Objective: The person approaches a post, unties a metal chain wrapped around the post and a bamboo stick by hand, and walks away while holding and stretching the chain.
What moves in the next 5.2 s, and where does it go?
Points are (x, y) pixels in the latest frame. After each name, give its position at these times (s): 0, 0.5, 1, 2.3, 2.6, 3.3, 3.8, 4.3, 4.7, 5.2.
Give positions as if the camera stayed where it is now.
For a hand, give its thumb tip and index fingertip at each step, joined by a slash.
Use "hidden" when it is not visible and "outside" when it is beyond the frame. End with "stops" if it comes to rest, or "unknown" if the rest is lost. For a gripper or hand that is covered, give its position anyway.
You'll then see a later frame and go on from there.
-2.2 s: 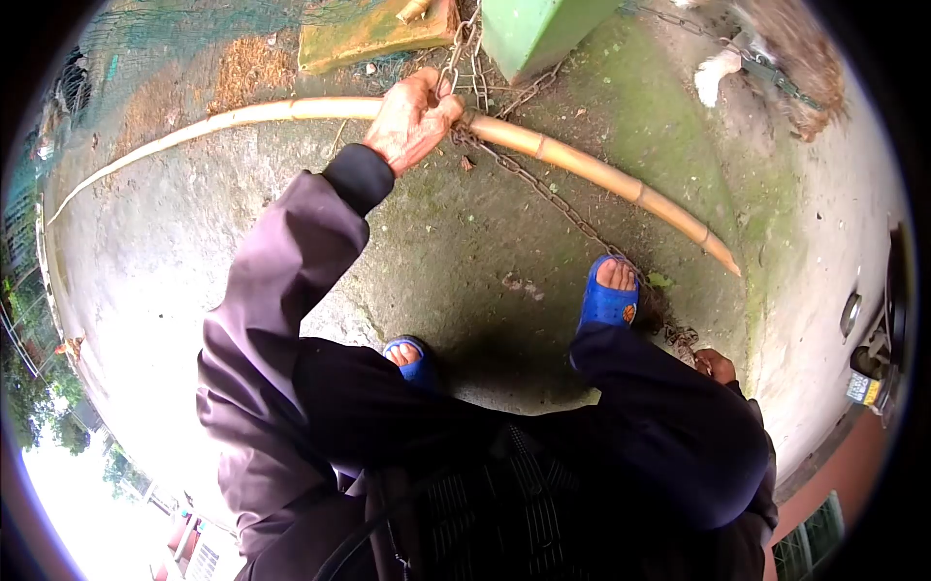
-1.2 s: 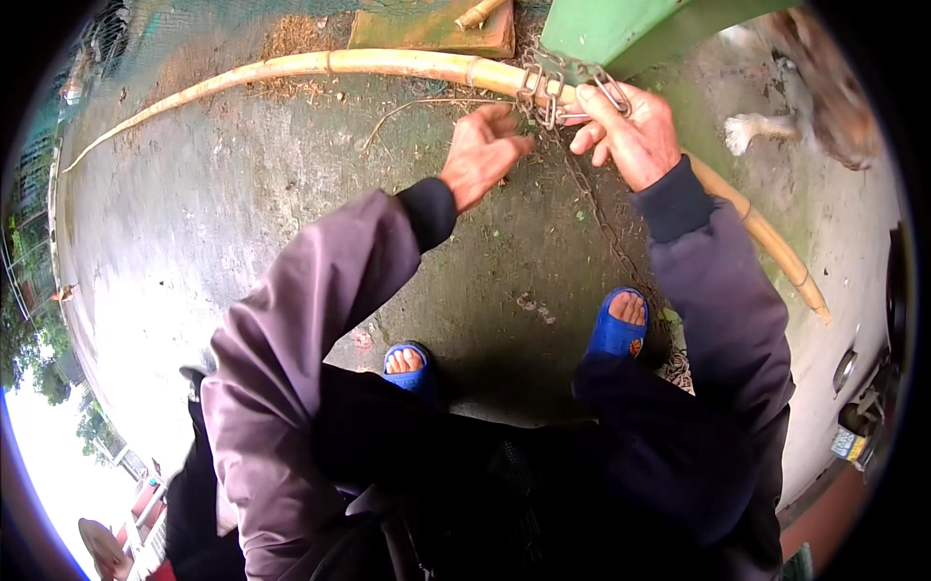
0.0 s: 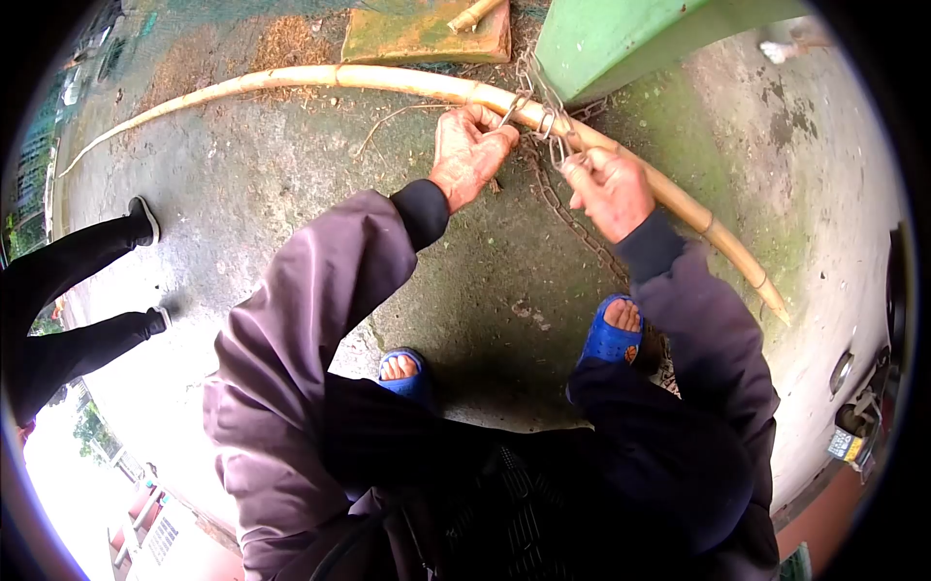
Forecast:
rusty metal chain: (550, 138) (553, 137) (557, 140) (526, 142) (497, 123) (534, 135) (411, 270) (468, 289) (360, 278) (397, 295)
long bamboo pole: (433, 84) (430, 85) (424, 87) (393, 81) (377, 88) (419, 94) (391, 90) (415, 98) stops
left hand: (512, 134)/(505, 140) (524, 108)/(507, 115) (501, 104)/(499, 119) (461, 94)/(470, 68) (458, 123)/(475, 90) (517, 167)/(513, 168) (325, 408)/(354, 376) (489, 158)/(520, 196) (222, 458)/(203, 452) (102, 356)/(127, 369)
right hand: (566, 168)/(568, 177) (582, 155)/(577, 155) (555, 188)/(561, 162) (538, 105)/(533, 84) (521, 121)/(502, 99) (484, 269)/(480, 251) (511, 145)/(502, 132) (433, 480)/(415, 469) (490, 192)/(486, 139) (434, 329)/(425, 325)

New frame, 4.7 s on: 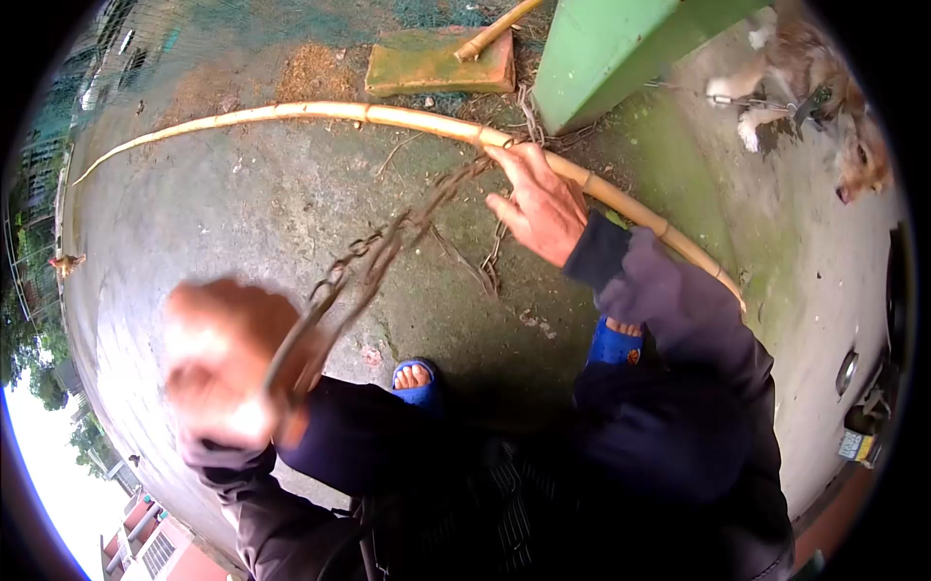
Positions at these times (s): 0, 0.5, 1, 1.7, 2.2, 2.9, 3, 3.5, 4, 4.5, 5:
rusty metal chain: (415, 225) (427, 269) (452, 254) (507, 179) (509, 110) (508, 179) (502, 186) (501, 182) (502, 191) (520, 176) (511, 148)
long bamboo pole: (429, 122) (429, 122) (429, 122) (423, 85) (430, 80) (440, 91) (432, 93) (418, 85) (396, 78) (360, 89) (348, 83)
left hand: (283, 360)/(255, 373) (172, 280)/(191, 300) (440, 204)/(437, 197) (489, 199)/(475, 195) (526, 118)/(521, 117) (538, 112)/(510, 111) (540, 105)/(509, 108) (535, 102)/(526, 105) (526, 100)/(510, 97) (534, 105)/(518, 93) (510, 81)/(497, 80)
right hand: (499, 200)/(495, 156) (452, 316)/(445, 312) (481, 386)/(457, 379) (623, 160)/(627, 143) (624, 155)/(626, 125) (642, 158)/(635, 143) (655, 118)/(641, 116) (595, 166)/(594, 164) (599, 151)/(588, 145) (620, 55)/(612, 56) (600, 8)/(560, 10)

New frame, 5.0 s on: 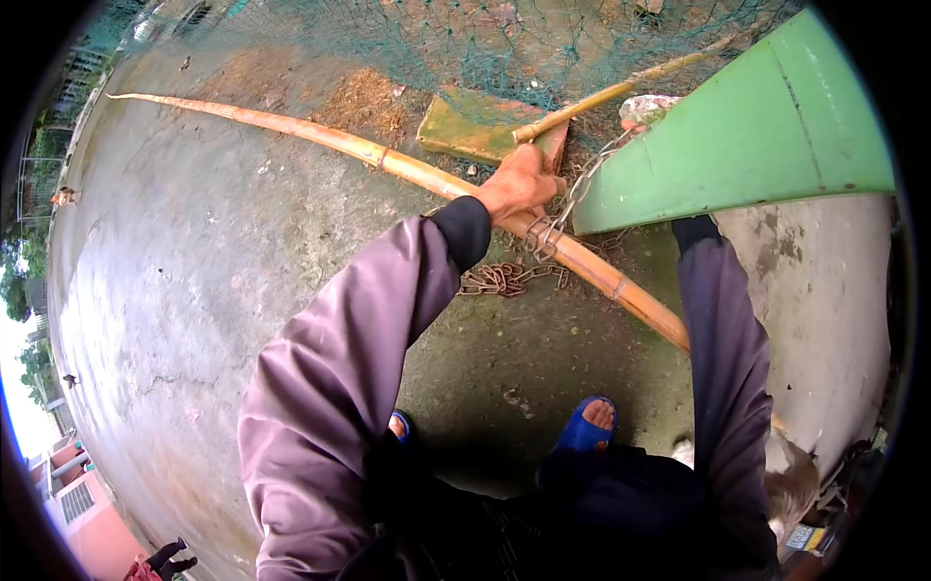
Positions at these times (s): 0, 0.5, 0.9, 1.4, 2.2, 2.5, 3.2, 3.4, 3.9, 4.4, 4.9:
rusty metal chain: (543, 244) (551, 232) (522, 277) (526, 248) (559, 278) (608, 302) (696, 375) (687, 456) hidden hidden hidden
long bamboo pole: (433, 179) (433, 179) (433, 179) (426, 191) (446, 193) (419, 252) hidden hidden hidden hidden hidden
left hand: (563, 184)/(549, 175) (569, 153)/(569, 158) (539, 157)/(539, 164) (544, 191)/(535, 186) (576, 214)/(598, 226) (502, 323)/(519, 298) (639, 555)/(614, 552) outside unknown
right hand: (660, 127)/(623, 119) (667, 132)/(623, 128) (650, 230)/(639, 246) (617, 290)/(621, 288) (522, 314)/(532, 307) (617, 376)/(604, 410) (762, 340)/(676, 327) outside/(631, 549) outside unknown

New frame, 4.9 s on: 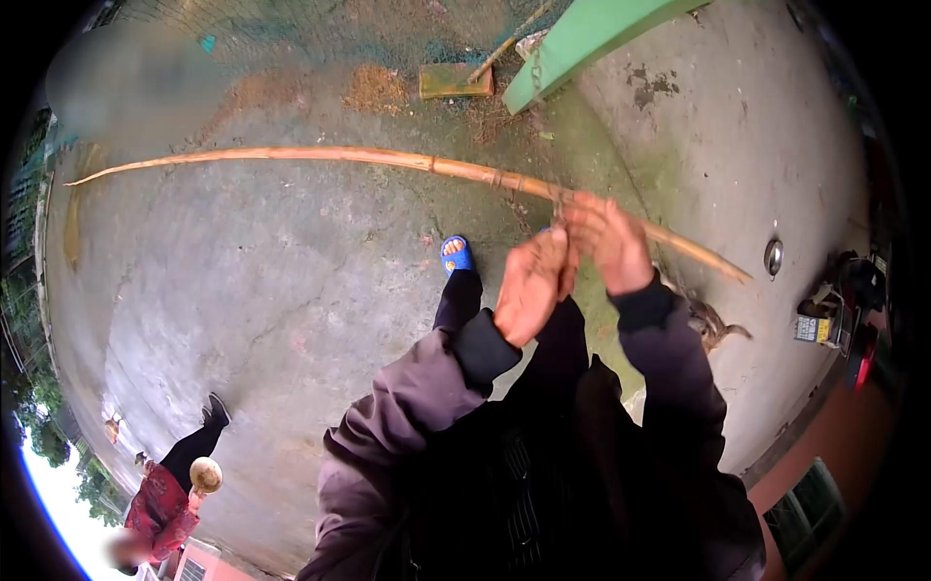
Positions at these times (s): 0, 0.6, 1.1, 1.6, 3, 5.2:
rusty metal chain: (559, 203) (643, 213) (665, 304) (717, 369) (666, 269) (584, 349)
long bamboo pole: (429, 163) (502, 172) (516, 256) (452, 371) (468, 291) (466, 282)
left hand: (564, 240)/(576, 272) (600, 243)/(598, 241) (679, 331)/(660, 389) (715, 278)/(706, 272) (752, 136)/(751, 170) (528, 301)/(521, 297)
right hand: (614, 201)/(577, 198) (669, 266)/(651, 299) (694, 315)/(660, 284) (725, 400)/(702, 421) (595, 344)/(587, 350) (591, 381)/(587, 382)

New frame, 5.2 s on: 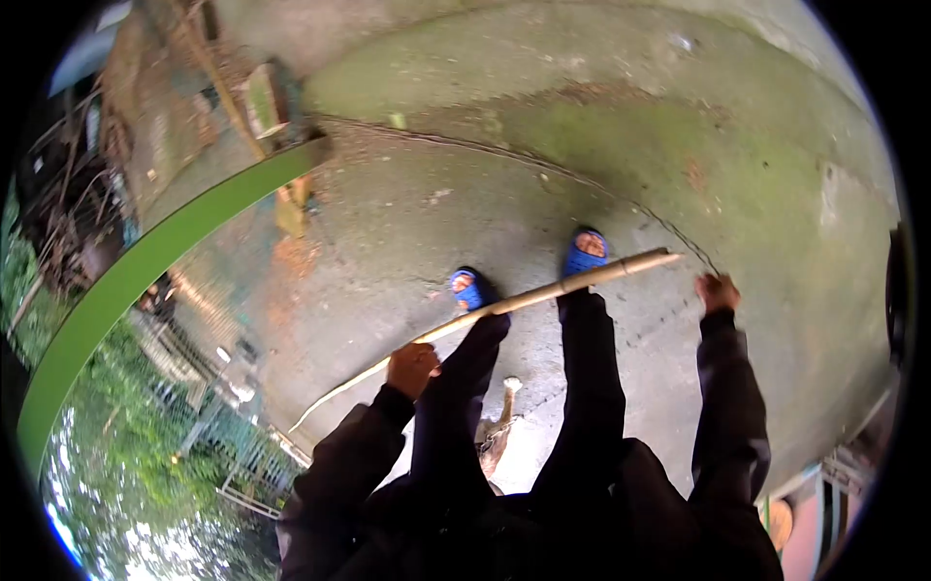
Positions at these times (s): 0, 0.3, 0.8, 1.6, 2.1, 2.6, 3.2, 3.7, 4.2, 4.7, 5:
rusty metal chain: (676, 235) (706, 364) (748, 416) hidden hidden hidden hidden hidden hidden hidden hidden
long bamboo pole: (451, 327) (425, 359) (317, 404) stops
left hand: (435, 356)/(435, 351) (548, 314)/(548, 321) (528, 100)/(606, 118) unknown
right hand: (720, 272)/(715, 280) (760, 431)/(752, 456) (775, 518)/(763, 529) unknown

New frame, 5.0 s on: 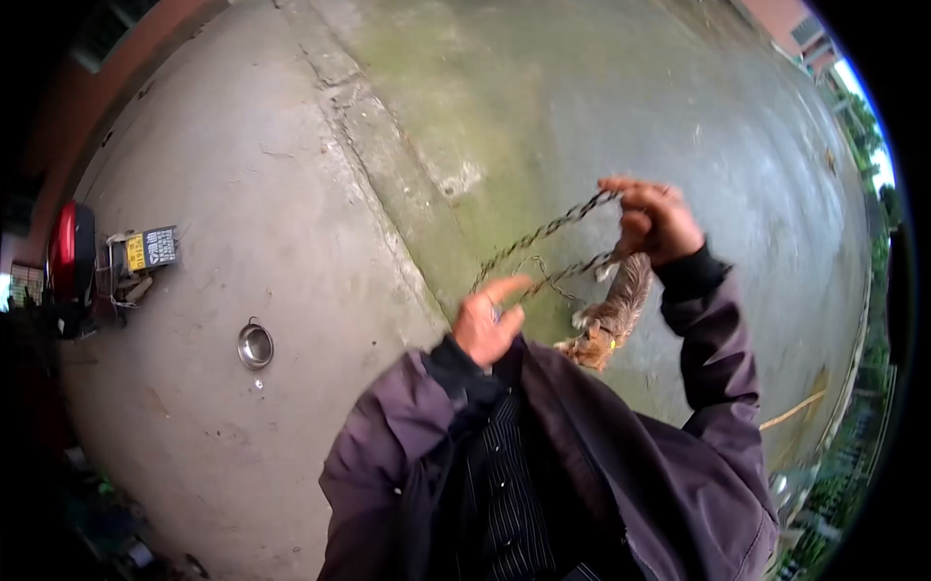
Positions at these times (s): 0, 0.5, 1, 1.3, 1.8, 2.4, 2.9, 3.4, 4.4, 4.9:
rusty metal chain: (560, 232) (651, 148) (597, 68) (611, 43) (594, 32) outside outside outside outside outside
left hand: (520, 311)/(523, 282) (609, 168)/(606, 162) (534, 85)/(534, 83) (501, 64)/(501, 62) (484, 10)/(482, 9) outside outside outside outside outside
right hand: (632, 192)/(605, 189) (689, 115)/(673, 108) (634, 45)/(634, 47) (681, 25)/(681, 27) (724, 79)/(722, 85) (640, 47)/(643, 53) (635, 25)/(638, 27) (645, 10)/(648, 14) outside outside

